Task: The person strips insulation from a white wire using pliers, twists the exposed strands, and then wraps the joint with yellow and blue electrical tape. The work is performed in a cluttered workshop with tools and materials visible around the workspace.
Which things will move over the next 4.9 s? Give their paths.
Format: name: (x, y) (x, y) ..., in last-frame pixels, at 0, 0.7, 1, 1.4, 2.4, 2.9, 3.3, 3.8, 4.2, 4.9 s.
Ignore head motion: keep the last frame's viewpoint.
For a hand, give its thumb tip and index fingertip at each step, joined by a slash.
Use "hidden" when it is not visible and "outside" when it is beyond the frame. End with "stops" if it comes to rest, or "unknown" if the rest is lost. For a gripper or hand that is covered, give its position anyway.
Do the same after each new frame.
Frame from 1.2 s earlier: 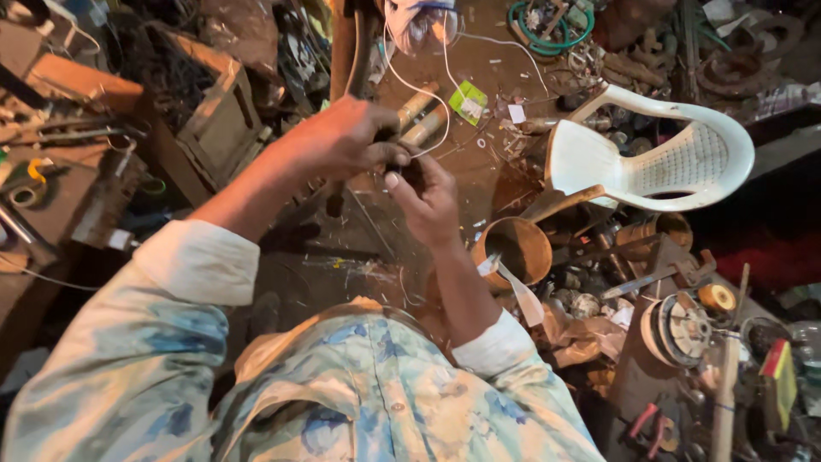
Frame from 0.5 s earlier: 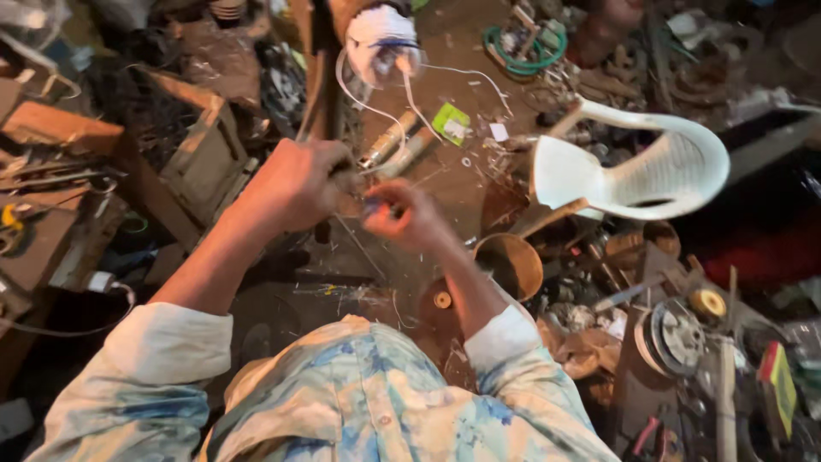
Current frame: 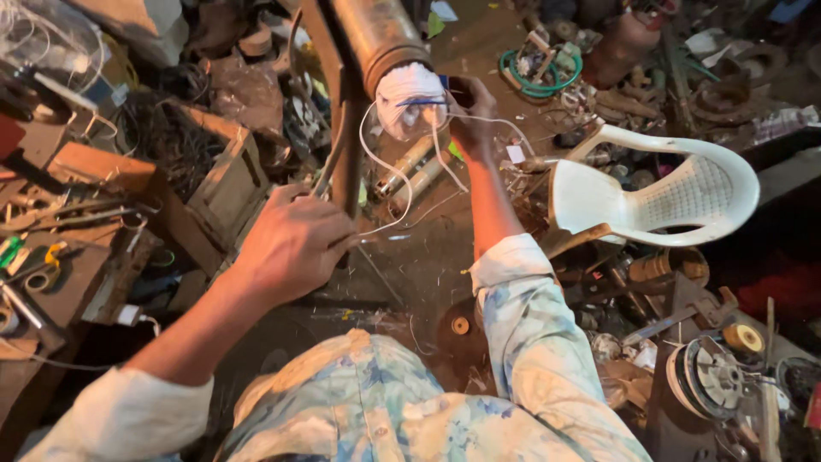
long white wire with blue-taped joint: (400, 176) (439, 182) (450, 180) (447, 191) (269, 114) (279, 116) (278, 106) (277, 122) (273, 132) (282, 123)
short white wire: (440, 154) (440, 154) (440, 154) (440, 154) (440, 154) (440, 154) (440, 154) (440, 154) (439, 163) (430, 169)
thick grey cable: (333, 148) (342, 162) (350, 165) (356, 172) (352, 156) (356, 167) (353, 160) (369, 162) (383, 159) (385, 159)
left hand: (350, 243)/(351, 235) (285, 223)/(288, 208) (305, 236)/(310, 226) (297, 240)/(296, 232) (349, 265)/(373, 244) (356, 278)/(364, 269) (354, 283)/(364, 267) (379, 275)/(393, 258) (420, 249)/(423, 235) (424, 233)/(432, 206)
right hand: (422, 67)/(433, 50) (360, 261)/(354, 253) (316, 254)/(310, 258) (362, 269)/(360, 273) (374, 285)/(379, 279) (399, 306)/(415, 292) (394, 281)/(398, 278) (437, 277)/(431, 299) (465, 221)/(469, 212) (450, 239)/(448, 236)

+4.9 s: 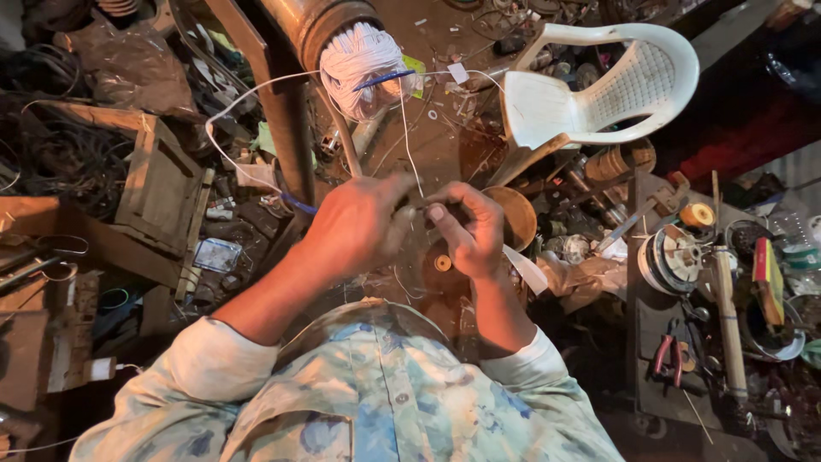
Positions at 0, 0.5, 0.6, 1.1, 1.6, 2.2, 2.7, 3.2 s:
long white wire with blue-taped joint: (209, 124) (218, 112) (217, 111) (204, 102) (197, 89) (184, 87) (178, 79) (180, 80)
short white wire: (408, 148) (410, 128) (408, 127) (405, 135) stops
thick grey cable: (346, 139) (339, 122) (337, 119) (333, 120) (332, 113) (326, 118) stops
left hand: (410, 213)/(412, 180) (422, 175)/(415, 179) (421, 177)/(412, 178) (412, 195)/(413, 177) (415, 186)/(406, 173) (410, 188)/(412, 171) (399, 198)/(400, 177) (397, 194)/(400, 172)
right hand: (436, 208)/(433, 204) (436, 192)/(436, 191) (436, 191)/(436, 190) (448, 182)/(451, 174) (425, 186)/(429, 181) (433, 171)/(435, 156) (418, 182)/(418, 176) (427, 200)/(437, 184)

